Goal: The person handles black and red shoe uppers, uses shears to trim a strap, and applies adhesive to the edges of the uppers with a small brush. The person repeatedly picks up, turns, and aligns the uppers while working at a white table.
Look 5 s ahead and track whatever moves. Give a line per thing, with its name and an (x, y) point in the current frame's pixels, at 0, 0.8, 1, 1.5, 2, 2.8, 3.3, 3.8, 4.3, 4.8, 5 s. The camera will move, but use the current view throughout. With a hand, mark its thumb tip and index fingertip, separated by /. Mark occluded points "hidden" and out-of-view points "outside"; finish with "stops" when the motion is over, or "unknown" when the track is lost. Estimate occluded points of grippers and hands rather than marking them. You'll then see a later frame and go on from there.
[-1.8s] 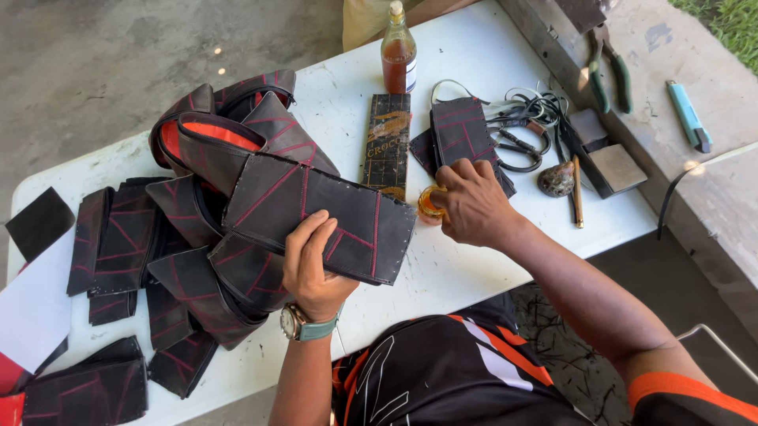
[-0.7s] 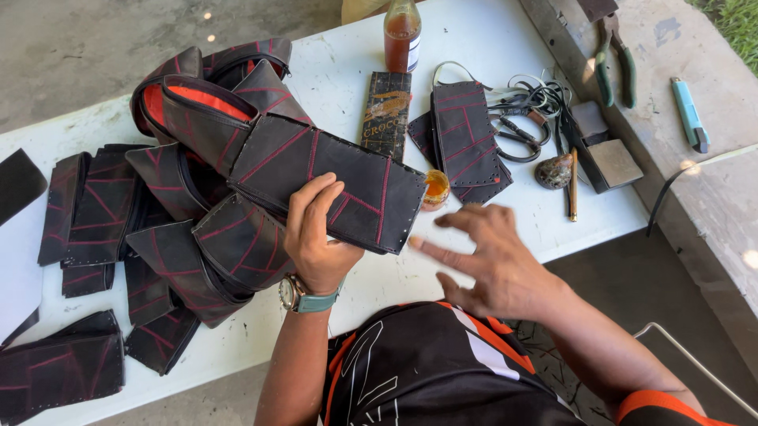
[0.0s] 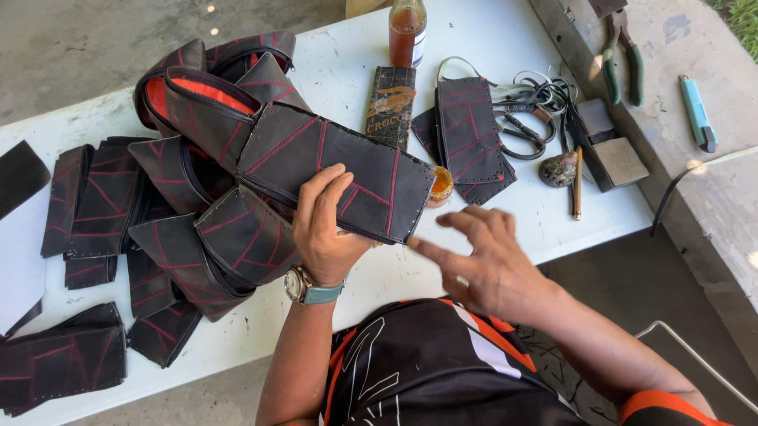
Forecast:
stack of black leather panels with red stitching: (335, 173) (320, 179) (323, 178) (320, 183) (387, 198) (380, 242) (409, 271) (407, 275) (401, 267) (389, 254) (393, 249)
left hand: (399, 214)/(346, 172) (365, 205)/(341, 187) (367, 204)/(341, 184) (373, 209)/(336, 184) (336, 221)/(354, 186) (376, 226)/(386, 192) (412, 255)/(429, 215) (410, 253)/(422, 213) (401, 241)/(410, 204) (384, 230)/(388, 196) (385, 223)/(381, 192)
right hand: (450, 267)/(413, 242) (453, 207)/(449, 166) (447, 245)/(428, 214) (458, 224)/(429, 201) (440, 215)/(443, 181) (498, 205)/(473, 181) (482, 213)/(450, 196) (479, 210)/(459, 200) (480, 224)/(455, 199) (499, 228)/(481, 205) (488, 231)/(465, 190)

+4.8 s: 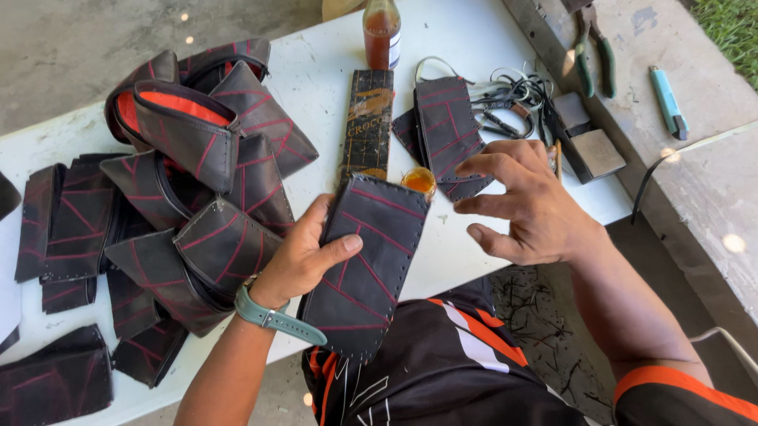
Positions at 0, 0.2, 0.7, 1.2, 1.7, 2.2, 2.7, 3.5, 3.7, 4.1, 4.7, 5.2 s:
stack of black leather panels with red stitching: (366, 263) (369, 258) (369, 255) (363, 249) (371, 249) (360, 242) (359, 238) (335, 219) (315, 204) (322, 204) (347, 210) (347, 211)
left hand: (358, 239)/(362, 205) (360, 232)/(355, 201) (358, 231)/(353, 202) (349, 225)/(343, 198) (371, 261)/(356, 221) (358, 249)/(344, 210) (359, 243)/(342, 202) (334, 224)/(310, 185) (320, 240)/(300, 188) (337, 241)/(322, 205) (356, 244)/(348, 208) (356, 245)/(346, 212)
right hand: (470, 231)/(452, 209) (461, 235)/(435, 196) (444, 235)/(419, 191) (445, 257)/(417, 230) (431, 214)/(421, 199) (434, 234)/(395, 199) (434, 222)/(391, 195) (439, 245)/(402, 228) (438, 220)/(427, 189) (417, 218)/(419, 194) (454, 235)/(426, 204) (444, 245)/(414, 213)

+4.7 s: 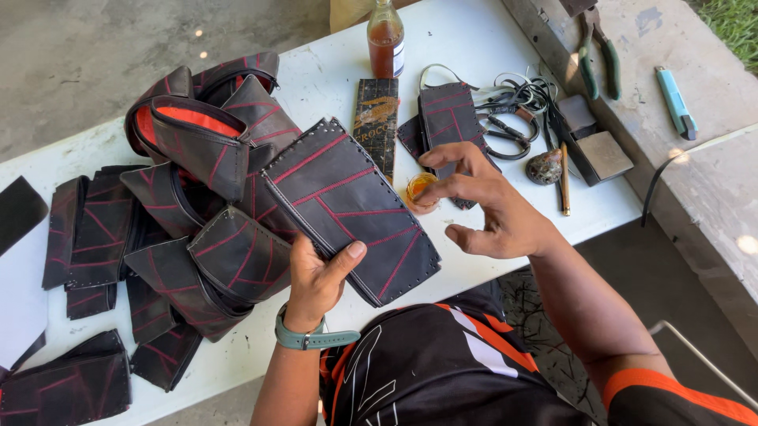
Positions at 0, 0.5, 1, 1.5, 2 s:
stack of black leather panels with red stitching: (349, 212) (350, 212) (332, 202) (307, 195) (304, 198)
left hand: (359, 245)/(351, 209) (359, 245)/(349, 213) (346, 237)/(331, 201) (332, 229)/(307, 199) (328, 228)/(305, 197)
right hand: (456, 234)/(427, 204) (446, 245)/(415, 213) (449, 250)/(418, 221) (444, 216)/(436, 192) (437, 209)/(429, 192)

